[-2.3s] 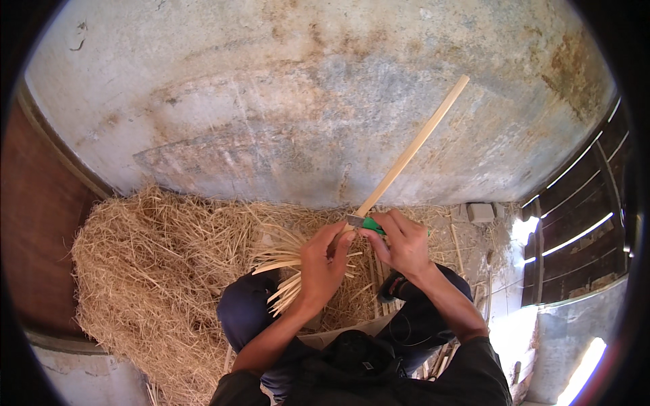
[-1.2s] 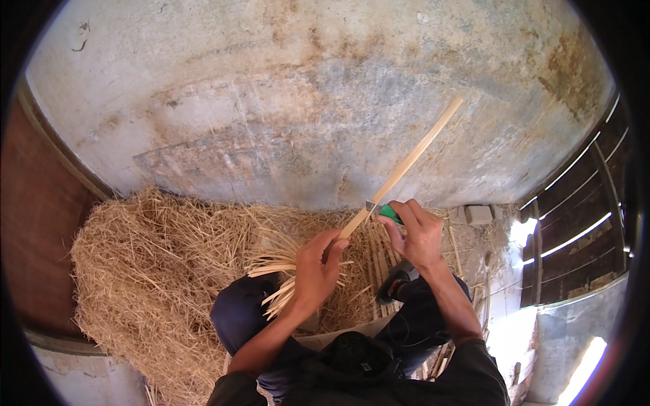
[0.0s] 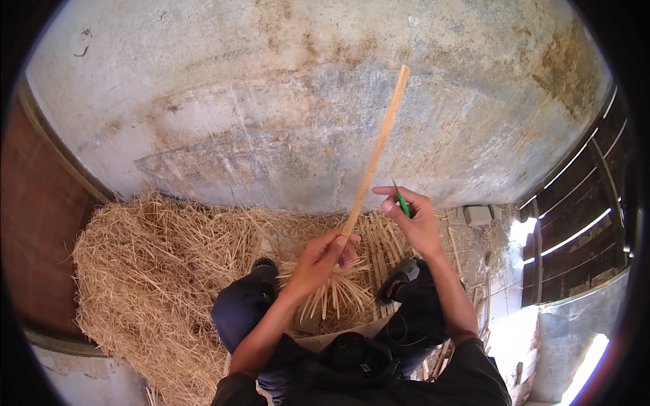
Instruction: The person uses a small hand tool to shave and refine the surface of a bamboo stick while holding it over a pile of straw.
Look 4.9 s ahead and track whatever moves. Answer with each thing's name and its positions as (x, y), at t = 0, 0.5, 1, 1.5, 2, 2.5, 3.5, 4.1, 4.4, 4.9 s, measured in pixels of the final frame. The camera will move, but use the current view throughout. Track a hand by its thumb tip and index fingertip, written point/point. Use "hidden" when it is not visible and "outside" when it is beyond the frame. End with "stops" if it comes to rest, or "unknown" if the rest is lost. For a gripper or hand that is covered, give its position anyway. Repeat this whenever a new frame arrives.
bamboo stick with split fan end: (363, 193) (377, 203) (373, 207) (384, 202) (367, 193) (369, 192) (367, 192) (364, 195) stops
green utility knife: (403, 205) (399, 209) (395, 218) (408, 209) (388, 212) (363, 229) (362, 230) (361, 229) (366, 224) (369, 222)
left hand: (343, 239)/(357, 239) (354, 241)/(365, 243) (356, 241)/(367, 238) (354, 242)/(356, 230) (343, 235)/(340, 222) (341, 235)/(338, 224) (343, 238)/(341, 232) stops
right hand: (380, 206)/(378, 194) (373, 211)/(370, 206) (369, 218)/(369, 217) (379, 211)/(376, 199) (374, 220)/(380, 204) (356, 236)/(362, 222) (354, 237)/(362, 222) (354, 234)/(361, 221) (358, 231)/(365, 218) (364, 225)/(371, 212)

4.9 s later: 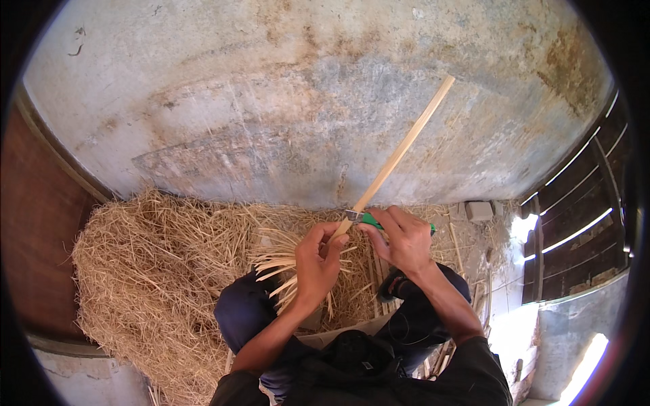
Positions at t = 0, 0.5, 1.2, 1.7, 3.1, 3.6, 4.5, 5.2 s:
bamboo stick with split fan end: (368, 196) (371, 225) (375, 219) (393, 217) (375, 198) (372, 190) (372, 189) (359, 199)
green utility knife: (372, 220) (463, 174) (426, 193) (439, 197) (386, 214) (364, 233) (367, 231) (399, 210)
left hand: (342, 236)/(340, 228) (343, 254)/(341, 242) (356, 240)/(358, 231) (369, 251)/(378, 249) (352, 242)/(363, 233) (344, 239)/(350, 234) (347, 238)/(350, 236) (337, 247)/(340, 235)
right hand: (366, 224)/(373, 211) (454, 167)/(458, 165) (405, 184)/(402, 196) (417, 185)/(412, 192) (376, 222)/(380, 212) (357, 241)/(363, 226) (360, 236)/(366, 223) (389, 213)/(395, 204)

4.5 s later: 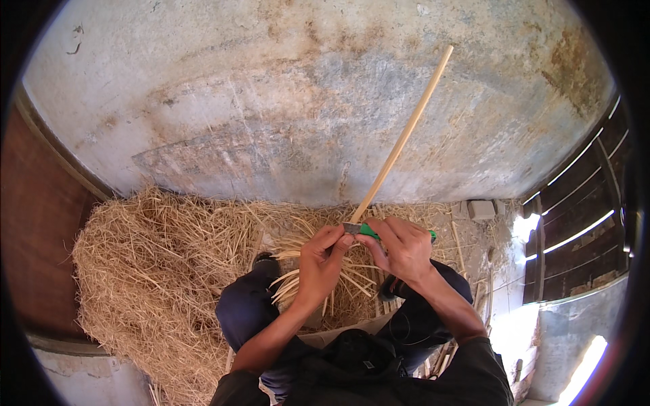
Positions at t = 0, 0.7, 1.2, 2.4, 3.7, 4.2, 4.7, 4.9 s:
bamboo stick with split fan end: (375, 188) (361, 198) (365, 190) (376, 197) (391, 202) (379, 198) (373, 190) (375, 194)
green utility knife: (370, 231) (402, 210) (361, 228) (425, 199) (422, 208) (377, 226) (366, 232) (367, 231)
left hand: (349, 238)/(352, 235) (339, 246)/(342, 235) (344, 236)/(344, 229) (354, 241)/(362, 234) (360, 237)/(359, 223) (349, 232)/(347, 217) (345, 234)/(344, 224) (346, 235)/(343, 227)
right hand: (363, 236)/(369, 223) (392, 213)/(398, 203) (354, 234)/(361, 221) (409, 196)/(414, 185) (396, 203)/(391, 191) (370, 234)/(374, 218) (358, 237)/(366, 225) (360, 238)/(368, 227)

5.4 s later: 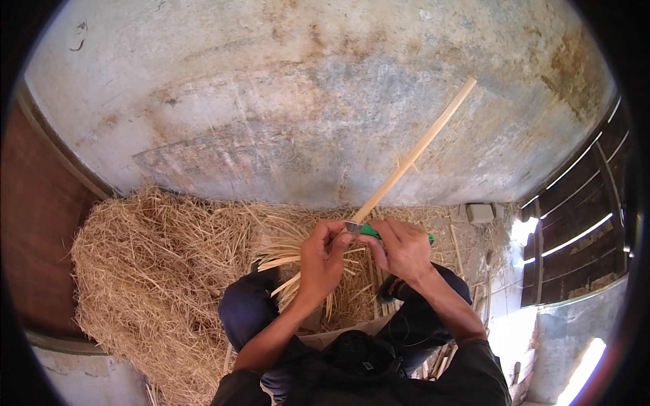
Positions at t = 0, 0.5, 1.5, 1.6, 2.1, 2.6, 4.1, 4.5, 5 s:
bamboo stick with split fan end: (375, 199) (379, 217) (367, 196) (368, 196) (373, 214) (370, 197) (377, 203) (373, 202) (371, 204)
green utility knife: (370, 230) (486, 174) (360, 232) (364, 229) (436, 180) (362, 235) (379, 223) stops
left hand: (346, 235)/(344, 227) (347, 248)/(345, 240) (341, 235)/(339, 227) (342, 237)/(338, 228) (344, 248)/(343, 240) (343, 241)/(345, 230) (354, 242)/(361, 233) (352, 244)/(354, 241) (351, 241)/(349, 238)
right hand: (363, 237)/(372, 226) (483, 170)/(482, 168) (353, 238)/(360, 228) (356, 236)/(363, 227) (421, 184)/(425, 182) (356, 243)/(364, 229) (371, 229)/(378, 220) (366, 233)/(374, 223) (370, 227)/(378, 218)

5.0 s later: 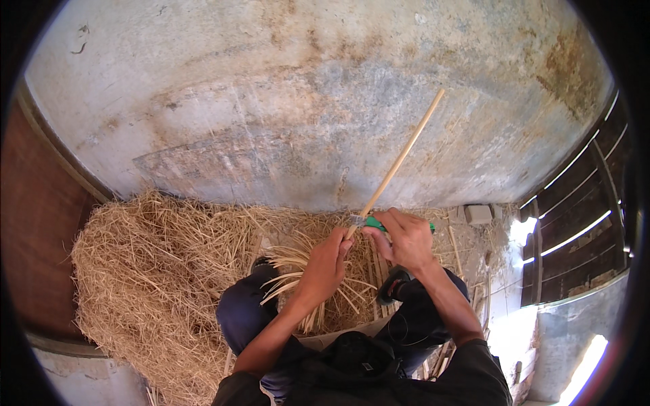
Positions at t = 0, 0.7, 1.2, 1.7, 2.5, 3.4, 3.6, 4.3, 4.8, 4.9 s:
bamboo stick with split fan end: (369, 206) (379, 241) (351, 200) (264, 253) (404, 241) (414, 282) (405, 280) (378, 283) (357, 287) (349, 294)
green utility knife: (375, 223) (489, 159) (496, 236) (504, 275) (454, 284) (403, 305) (400, 301) (422, 272) (424, 251) (442, 234)
left hand: (349, 242)/(347, 240) (358, 264)/(356, 262) (328, 239)/(332, 228) (268, 300)/(302, 282) (350, 297)/(352, 269) (376, 314)/(376, 301) (369, 313)/(369, 299) (348, 313)/(346, 300) (327, 321)/(323, 311) (320, 326)/(316, 317)
right hand: (367, 228)/(376, 220) (493, 158)/(492, 160) (491, 232)/(496, 234) (500, 269)/(499, 276) (446, 284)/(447, 278) (384, 308)/(402, 293) (383, 306)/(399, 290) (405, 274)/(418, 261) (415, 251)/(422, 242) (428, 235)/(434, 226)

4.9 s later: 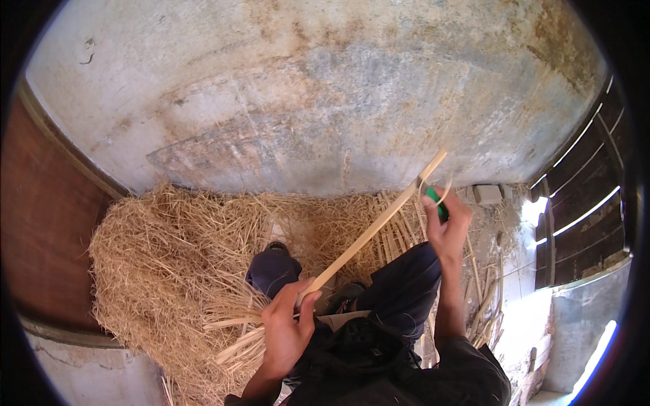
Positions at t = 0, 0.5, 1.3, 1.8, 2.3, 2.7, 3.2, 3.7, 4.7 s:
bamboo stick with split fan end: (343, 259) (300, 266) (352, 268) (351, 261) (354, 263) (353, 266) (326, 281) (323, 264) (344, 282)
green utility knife: (435, 199) (470, 179) (410, 237) (377, 269) (373, 268) (375, 268) (469, 197) (409, 236) (457, 218)
left hand: (316, 291)/(312, 282) (272, 302)/(268, 295) (340, 283)/(337, 271) (340, 278)/(338, 263) (342, 281)/(337, 269) (341, 284)/(336, 273) (310, 297)/(307, 290) (311, 280)/(308, 272) (324, 299)/(323, 289)
right hand: (420, 200)/(426, 191) (464, 175)/(463, 174) (391, 239)/(376, 232) (357, 279)/(369, 260) (354, 276)/(370, 260) (359, 273)/(374, 259) (454, 196)/(459, 195) (390, 235)/(402, 225) (455, 205)/(452, 205)

